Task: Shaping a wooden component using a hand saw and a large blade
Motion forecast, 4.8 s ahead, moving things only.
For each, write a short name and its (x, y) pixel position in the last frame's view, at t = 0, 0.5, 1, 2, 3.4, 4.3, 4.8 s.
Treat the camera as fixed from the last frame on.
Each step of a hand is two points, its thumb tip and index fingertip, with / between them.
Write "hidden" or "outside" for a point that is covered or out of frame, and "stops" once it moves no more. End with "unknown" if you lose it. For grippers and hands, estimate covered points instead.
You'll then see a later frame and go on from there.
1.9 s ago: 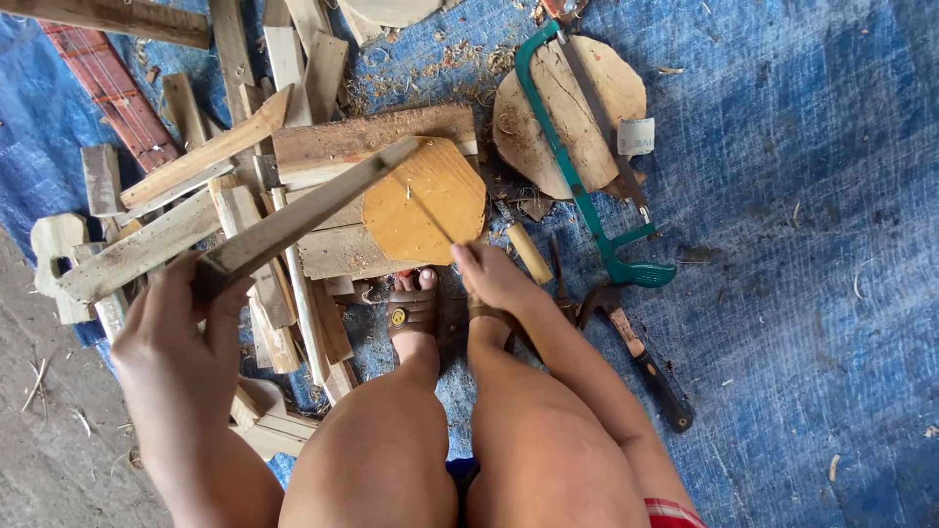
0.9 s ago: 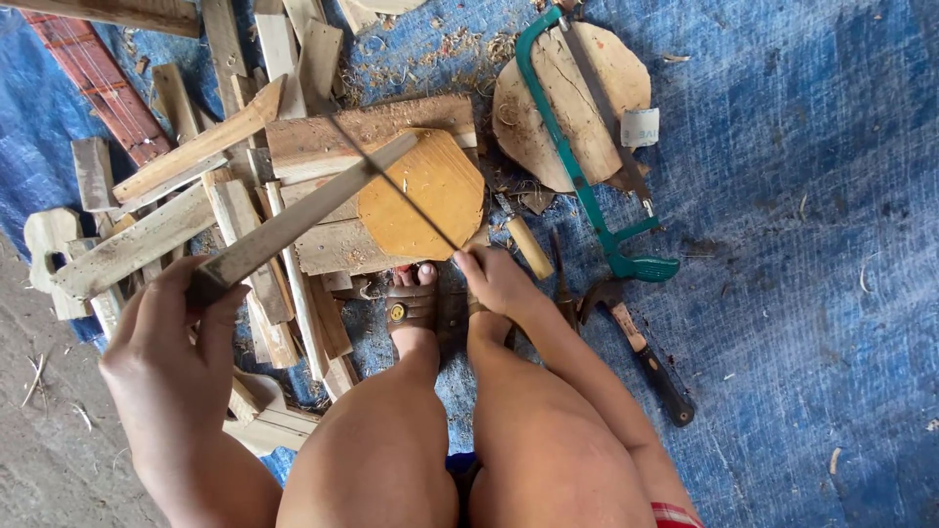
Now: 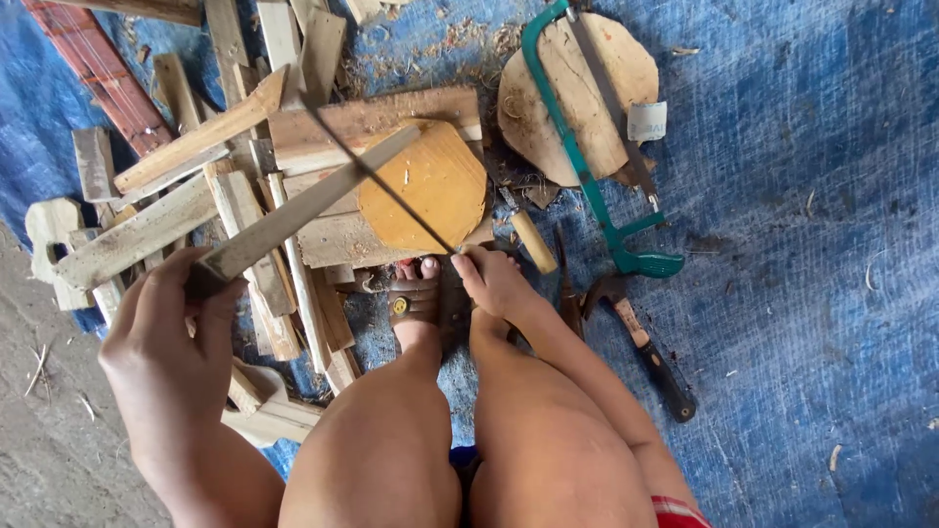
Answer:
tapered wooden plank: (301, 208) (311, 212) (327, 213) (343, 210) (367, 225) (365, 227) (375, 225)
large curved blade with long dark handle: (427, 229) (447, 220) (432, 225) (409, 247) (462, 213) (467, 215) (474, 209)
left hand: (231, 276)/(200, 255) (217, 281)/(210, 235) (291, 277)/(247, 262) (293, 286)/(277, 273) (328, 302)/(228, 254) (326, 309)/(232, 248) (338, 314)/(245, 255)
right hand: (455, 256)/(470, 276) (466, 246)/(478, 269) (464, 256)/(475, 273) (457, 278)/(468, 292) (492, 245)/(501, 266) (494, 247)/(509, 260) (499, 243)/(511, 256)

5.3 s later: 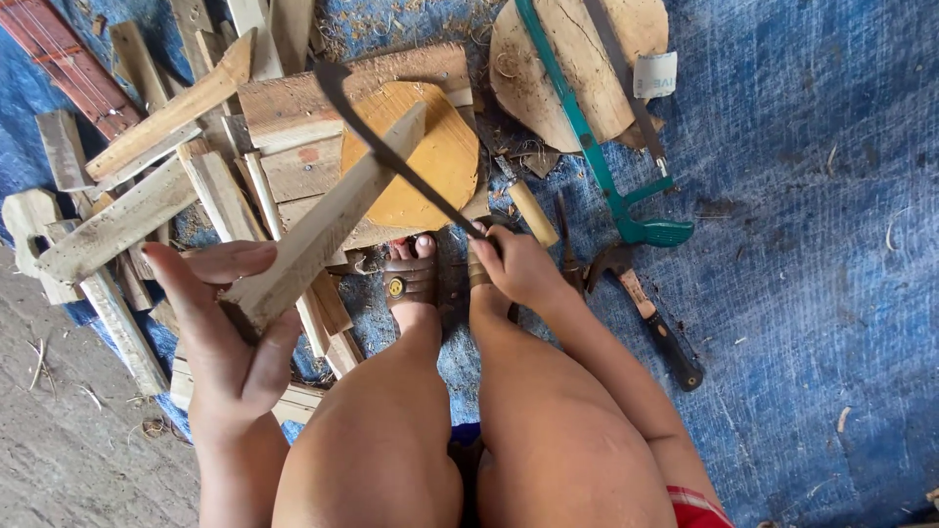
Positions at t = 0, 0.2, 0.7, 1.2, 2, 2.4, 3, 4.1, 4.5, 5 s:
tapered wooden plank: (332, 219) (337, 224) (347, 220) (341, 222) (324, 216) (328, 217) (330, 225) (316, 228) (324, 236) (329, 229)
large curved blade with long dark handle: (448, 210) (457, 194) (455, 212) (441, 219) (435, 208) (445, 205) (471, 186) (475, 178) (473, 179) (442, 222)
left hand: (284, 313)/(154, 248) (296, 312)/(182, 253) (319, 313)/(208, 256) (308, 311)/(179, 246) (288, 306)/(147, 238) (296, 309)/(163, 245) (296, 313)/(166, 247) (257, 302)/(226, 267) (306, 306)/(246, 265) (315, 295)/(213, 236)
right hand: (478, 244)/(487, 251) (489, 231)/(504, 239) (489, 251)/(498, 250) (472, 256)/(480, 255) (469, 248)/(467, 232) (477, 241)/(486, 249) (492, 217)/(505, 233) (494, 211)/(501, 235) (492, 212)/(500, 236) (473, 255)/(478, 279)

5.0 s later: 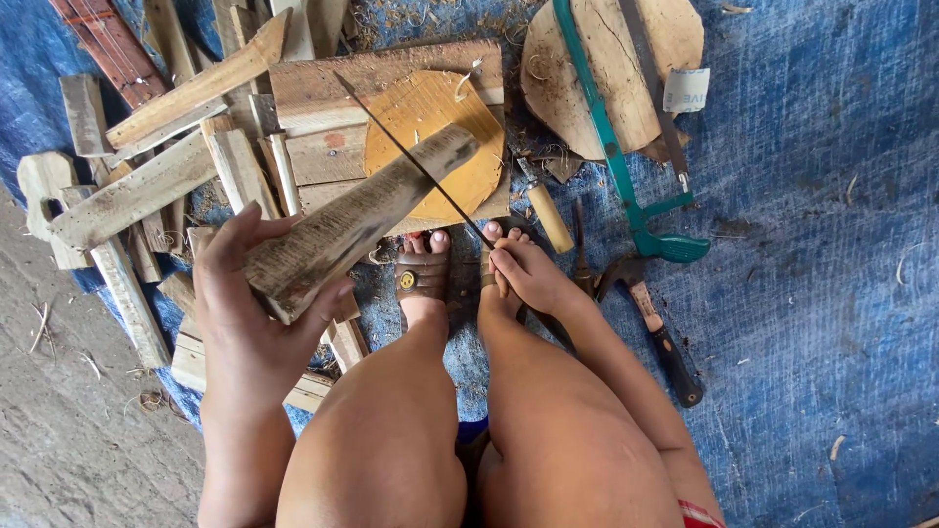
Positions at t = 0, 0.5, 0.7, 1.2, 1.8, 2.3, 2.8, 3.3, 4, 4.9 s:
tapered wooden plank: (364, 214) (367, 207) (368, 206) (390, 219) (407, 218) (399, 218) (384, 228) (354, 223) (144, 238) (208, 223)
large curved blade with long dark handle: (464, 216) (435, 245) (445, 229) (470, 202) (474, 208) (483, 209) (496, 195) (496, 188) (554, 161) (536, 169)
left hand: (344, 280)/(249, 212) (350, 289)/(272, 258) (350, 289)/(274, 259) (371, 301)/(297, 269) (378, 305)/(303, 277) (368, 300)/(288, 275) (356, 300)/(284, 276) (308, 303)/(242, 244) (82, 342)/(84, 346) (267, 317)/(274, 325)
right hand: (493, 251)/(495, 276) (481, 282)/(474, 282) (483, 264)/(494, 273) (492, 233)/(501, 247) (504, 246)/(508, 260) (508, 243)/(512, 258) (516, 224)/(520, 248) (520, 222)/(526, 238) (559, 195)/(573, 206) (548, 192)/(563, 188)

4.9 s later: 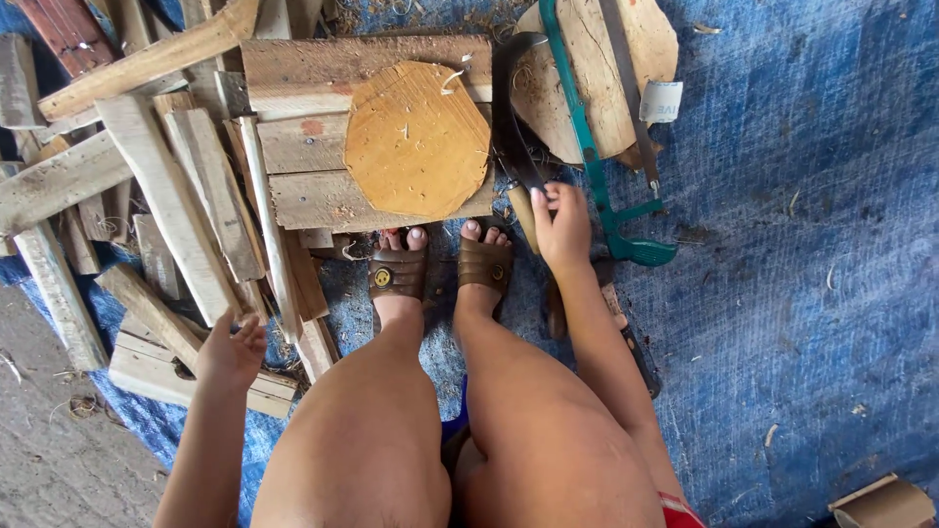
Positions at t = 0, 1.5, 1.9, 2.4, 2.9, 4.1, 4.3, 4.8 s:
large curved blade with long dark handle: (525, 169) (541, 184) stops
yellow polygonal wooden disc: (418, 139) (456, 131) (436, 122) (412, 149) (409, 179) (425, 174) (434, 166) (448, 147)
green-framed hacksaw: (587, 141) (587, 141) (587, 141) (587, 141) (593, 145) (626, 166) (637, 136) (579, 106)
left hand: (232, 312)/(238, 322) (419, 167)/(403, 190) (392, 151)/(385, 155) (373, 180)/(366, 180) (373, 236)/(345, 230) (463, 229)/(450, 150) (480, 221)/(458, 140) (492, 203)/(474, 119)
right hand: (536, 192)/(549, 189) (638, 177)/(620, 157) (638, 186)/(624, 173) (638, 192)/(627, 183) (605, 212)/(614, 212) (642, 320)/(627, 331) (629, 283)/(622, 304) (588, 241)/(582, 271)

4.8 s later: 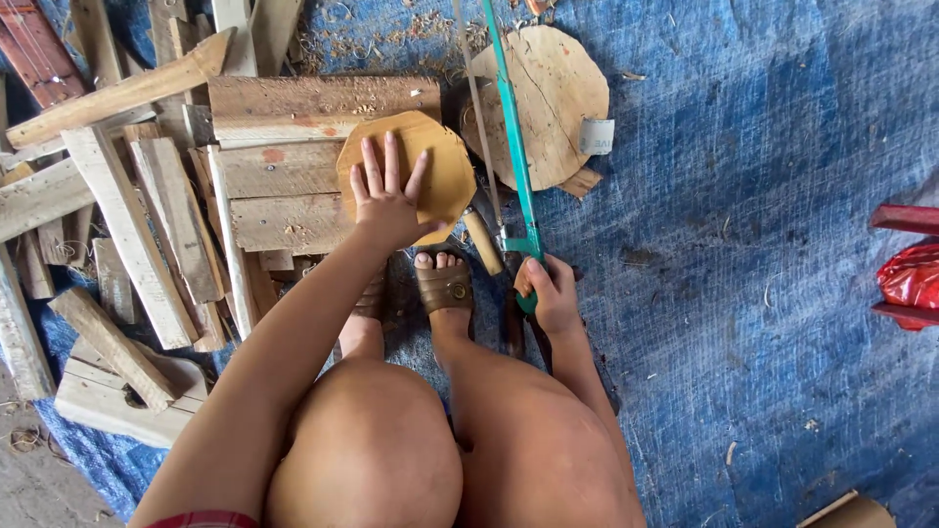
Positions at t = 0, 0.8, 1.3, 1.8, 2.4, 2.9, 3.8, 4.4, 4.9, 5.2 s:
green-framed hacksaw: (515, 139) (472, 129) (474, 158) (500, 172) (476, 145) (495, 167) (498, 178) (493, 161) (498, 165) (485, 141)
right hand: (530, 259)/(527, 287) (489, 223)/(493, 260) (503, 276)/(505, 315) (533, 271)/(531, 313) (493, 247)/(494, 289) (517, 269)/(521, 306) (530, 294)/(532, 330) (511, 262)/(517, 294) (523, 260)/(526, 299) (499, 221)/(502, 258)

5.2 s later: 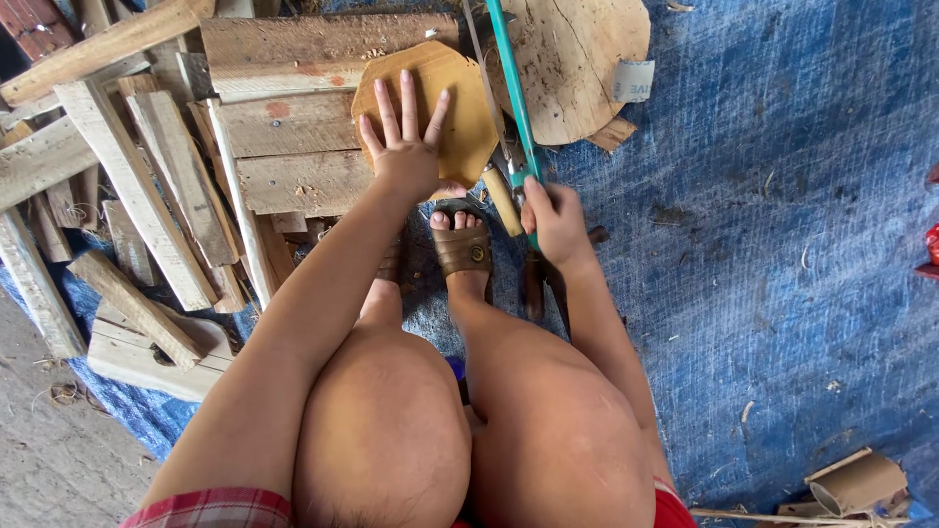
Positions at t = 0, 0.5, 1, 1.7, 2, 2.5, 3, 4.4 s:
green-framed hacksaw: (515, 91) (521, 129) (536, 115) (506, 116) (521, 117) (509, 93) (514, 127) (510, 99)
right hand: (526, 182)/(528, 223) (552, 253)/(558, 294) (573, 206)/(587, 253) (531, 233)/(541, 271) (533, 238)/(540, 276) (525, 199)/(536, 241) (529, 247)/(537, 285) (520, 210)/(525, 250)

